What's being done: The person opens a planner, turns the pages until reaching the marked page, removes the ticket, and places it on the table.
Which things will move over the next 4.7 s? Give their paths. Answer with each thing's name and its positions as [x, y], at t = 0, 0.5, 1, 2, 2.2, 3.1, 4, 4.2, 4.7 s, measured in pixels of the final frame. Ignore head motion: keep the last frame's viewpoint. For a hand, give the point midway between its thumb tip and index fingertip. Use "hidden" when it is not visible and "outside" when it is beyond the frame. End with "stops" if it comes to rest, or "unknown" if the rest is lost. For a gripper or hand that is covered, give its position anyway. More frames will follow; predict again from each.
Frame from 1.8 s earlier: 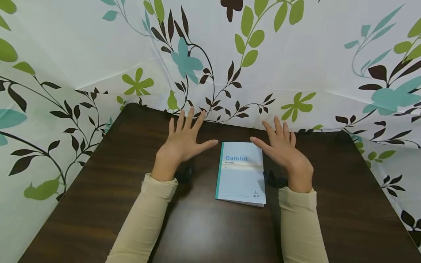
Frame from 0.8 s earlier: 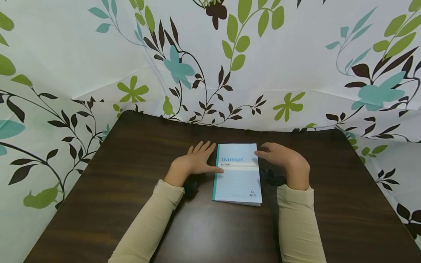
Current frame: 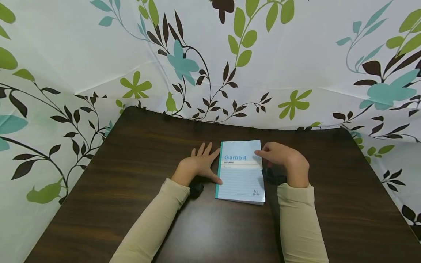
light blue Gambit notebook: [241, 171] [241, 169] [239, 168] [234, 170] [231, 169] [218, 166] stops
right hand: [259, 158] [258, 158] [252, 151] [218, 162] [213, 167] [208, 178] [213, 174] [222, 167] [247, 156]

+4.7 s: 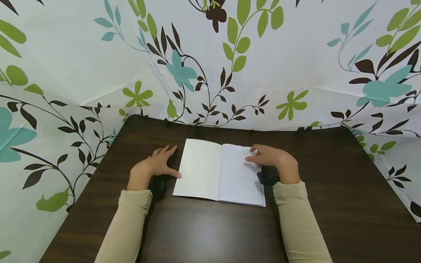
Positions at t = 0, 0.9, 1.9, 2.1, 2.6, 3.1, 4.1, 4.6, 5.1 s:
right hand: [247, 158] [251, 157] [249, 155] [246, 155] [245, 156] [248, 151] [251, 154] [243, 148] [231, 144]

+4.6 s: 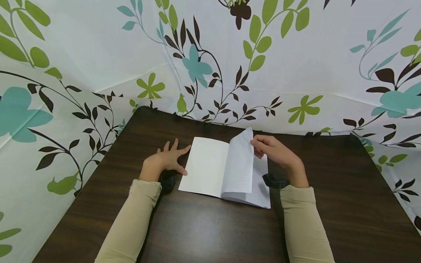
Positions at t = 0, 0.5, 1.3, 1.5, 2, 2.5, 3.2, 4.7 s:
right hand: [253, 148] [242, 143] [224, 142] [221, 143] [218, 145] [218, 145] [215, 148] [252, 150]

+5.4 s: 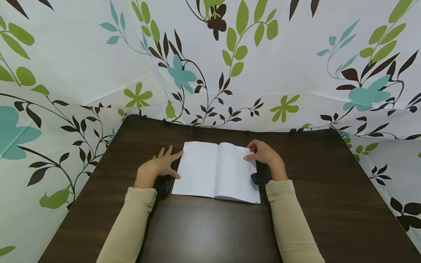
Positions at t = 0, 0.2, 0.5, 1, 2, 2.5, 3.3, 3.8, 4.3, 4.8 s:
right hand: [247, 154] [245, 154] [244, 153] [246, 153] [247, 145] [236, 138] [216, 142] [209, 150] [213, 152] [231, 154]

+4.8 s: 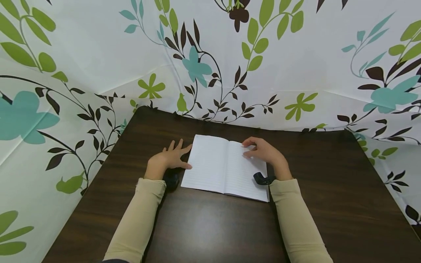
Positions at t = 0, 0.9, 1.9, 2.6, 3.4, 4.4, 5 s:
right hand: [242, 151] [253, 153] [253, 143] [264, 153] [261, 145] [241, 136] [232, 136]

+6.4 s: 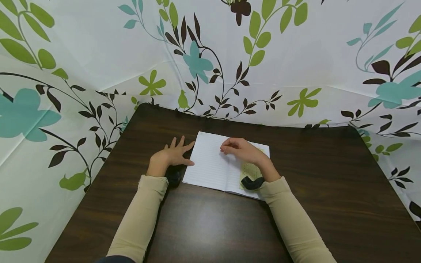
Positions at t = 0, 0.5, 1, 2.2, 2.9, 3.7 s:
pale yellow paper ticket: [251, 169] [251, 169] [251, 169] [253, 166] [293, 158] [293, 167]
right hand: [222, 149] [261, 158] [257, 167] [263, 164] [305, 160] unknown

